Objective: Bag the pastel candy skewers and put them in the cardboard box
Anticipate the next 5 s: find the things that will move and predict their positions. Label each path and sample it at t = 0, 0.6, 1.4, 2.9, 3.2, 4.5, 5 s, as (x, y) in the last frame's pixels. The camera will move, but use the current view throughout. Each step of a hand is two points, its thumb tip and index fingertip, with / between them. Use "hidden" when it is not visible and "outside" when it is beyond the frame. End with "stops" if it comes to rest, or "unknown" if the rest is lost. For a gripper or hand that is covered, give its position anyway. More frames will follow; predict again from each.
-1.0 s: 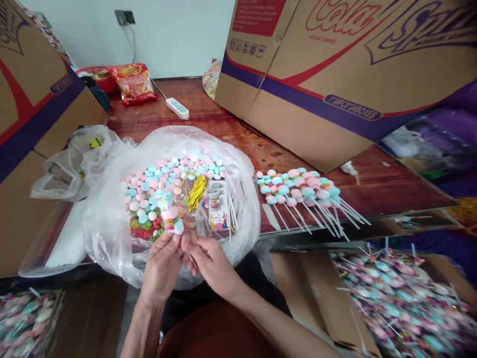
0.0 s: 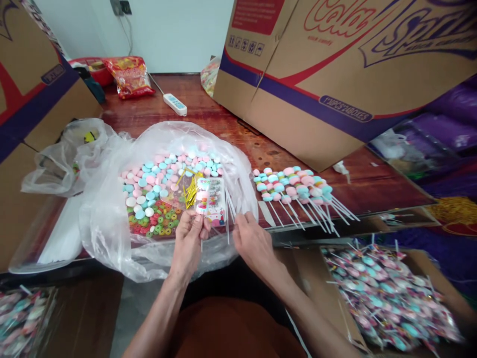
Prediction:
bagged pastel candy skewer: (202, 202) (223, 202) (228, 206) (229, 202) (231, 203) (295, 233) (471, 323)
gold twist tie: hidden (218, 217) (221, 222) (228, 222) (234, 222) hidden hidden
left hand: (204, 215)/(201, 216) (219, 217)/(214, 221) (221, 217)/(214, 224) (231, 218)/(224, 227) (234, 218)/(226, 223) (303, 254)/(306, 265) unknown
right hand: (238, 227)/(236, 226) (231, 225)/(231, 232) (225, 221)/(226, 228) (231, 217)/(233, 231) (243, 226)/(235, 220) (305, 267)/(294, 262) (472, 311)/(460, 308)

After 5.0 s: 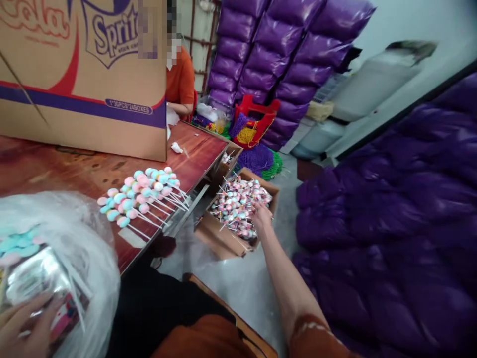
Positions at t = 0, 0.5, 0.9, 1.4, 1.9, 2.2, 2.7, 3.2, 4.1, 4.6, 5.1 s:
clear printed candy bag: hidden (35, 289) (45, 312) (52, 314) (49, 299) (21, 307) (6, 311) (6, 316) (19, 316) (20, 317) (19, 327)
pastel candy skewer with blue base: hidden hidden hidden hidden hidden (138, 205) (101, 232) (88, 276) (78, 297) (75, 300) (61, 315)
right hand: (256, 196)/(255, 197) (200, 228)/(197, 227) (64, 298)/(68, 299) (76, 288)/(102, 297) (98, 251)/(112, 261) (136, 211)/(139, 211) (131, 239)/(132, 244) (132, 262)/(130, 272) (124, 275)/(123, 287) (121, 279)/(123, 292) (111, 297)/(115, 306)

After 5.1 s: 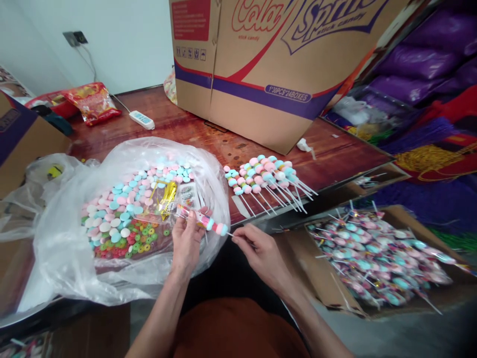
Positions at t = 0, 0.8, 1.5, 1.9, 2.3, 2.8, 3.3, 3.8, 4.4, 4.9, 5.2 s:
pastel candy skewer with blue base: (209, 224) (208, 225) (207, 225) (205, 227) (203, 228) (202, 223) (204, 221) (204, 220) (202, 217) stops
left hand: (194, 211)/(196, 211) (196, 209)/(199, 213) (191, 209)/(196, 212) (193, 211)/(198, 214) (190, 210)/(200, 212) (207, 213)/(205, 218) (207, 215)/(213, 218) (198, 208)/(203, 211) (203, 211)/(207, 216) (191, 207)/(194, 208) (193, 209)/(195, 210)
right hand: (236, 235)/(235, 242) (227, 240)/(226, 251) (226, 240)/(221, 246) (220, 240)/(218, 244) (219, 246)/(216, 249) (220, 242)/(213, 243) (220, 241)/(211, 241) (219, 237)/(212, 239) stops

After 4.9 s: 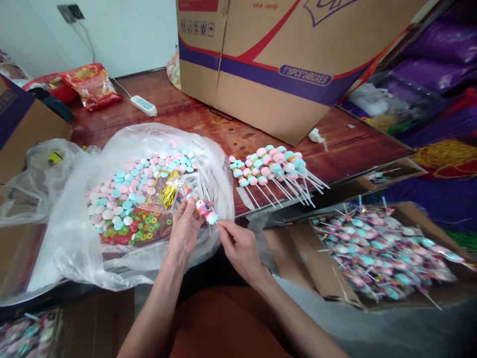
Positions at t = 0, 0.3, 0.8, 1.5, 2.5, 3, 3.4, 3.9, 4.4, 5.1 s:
clear printed candy bag: (198, 204) (199, 206) (199, 204) (198, 199) (194, 204) (194, 203) (189, 199) (189, 194) (190, 201) (178, 205)
pastel candy skewer with blue base: (203, 209) (204, 210) (203, 209) (200, 203) (197, 207) (197, 206) (190, 200) (189, 194) (190, 201) (178, 205)
left hand: (195, 197)/(197, 199) (197, 199)/(198, 200) (198, 200)/(198, 201) (205, 202)/(207, 203) (197, 199)/(200, 200) (202, 201)/(209, 207) (202, 203)/(202, 201) (199, 208)/(208, 213) (201, 222)/(205, 232) (189, 211)/(198, 215)
right hand: (222, 227)/(214, 227) (222, 226)/(215, 229) (217, 227)/(207, 224) (211, 221)/(201, 217) (211, 218)/(207, 219) (210, 217)/(207, 221) (211, 231)/(211, 243) (209, 229)/(208, 238) (207, 221)/(206, 230) (195, 226)/(197, 240)

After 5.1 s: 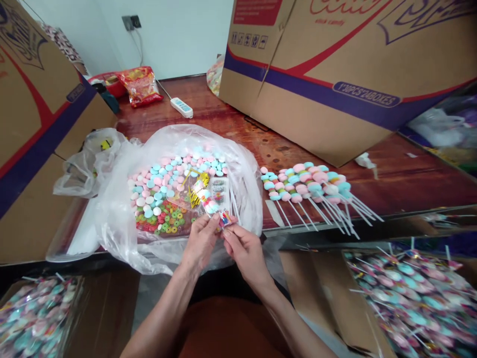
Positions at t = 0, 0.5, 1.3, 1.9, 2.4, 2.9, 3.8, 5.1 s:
clear printed candy bag: (210, 206) (175, 205) (157, 194) (156, 193) (157, 192) (173, 187) (215, 188) (210, 195)
pastel candy skewer with blue base: (210, 206) (175, 205) (157, 194) (156, 193) (157, 192) (173, 187) (215, 188) (210, 195)
gold twist tie: hidden hidden hidden (180, 192) (179, 182) (170, 204) (214, 213) (209, 224)
left hand: (224, 214)/(228, 219) (185, 219)/(193, 217) (160, 209)/(160, 217) (158, 209)/(155, 211) (161, 208)/(157, 211) (173, 206)/(173, 212) (216, 206)/(210, 214) (200, 204)/(214, 210)
right hand: (224, 230)/(224, 244) (191, 217)/(193, 239) (190, 189)/(191, 193) (182, 193)/(182, 195) (180, 185)/(181, 189) (179, 206)/(179, 210) (217, 207)/(217, 211) (218, 215)/(211, 223)

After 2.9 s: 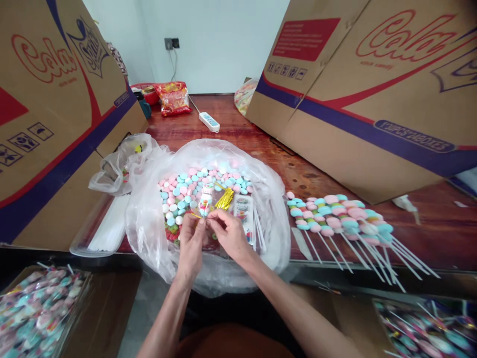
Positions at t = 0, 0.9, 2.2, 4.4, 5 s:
clear printed candy bag: (206, 199) (253, 208) (247, 215) hidden hidden
pastel candy skewer with blue base: (206, 199) (253, 208) (247, 215) hidden hidden
gold twist tie: (200, 216) (251, 235) (244, 246) hidden hidden
clear printed candy bag: hidden hidden hidden (266, 243) (274, 251)
left hand: (205, 218)/(201, 224) (257, 229)/(244, 234) (238, 223)/(249, 231) (258, 240)/(262, 256) (263, 238)/(259, 248)
right hand: (208, 219)/(207, 223) (253, 229)/(252, 233) (254, 238)/(245, 245) (275, 241)/(273, 248) (301, 247)/(300, 270)

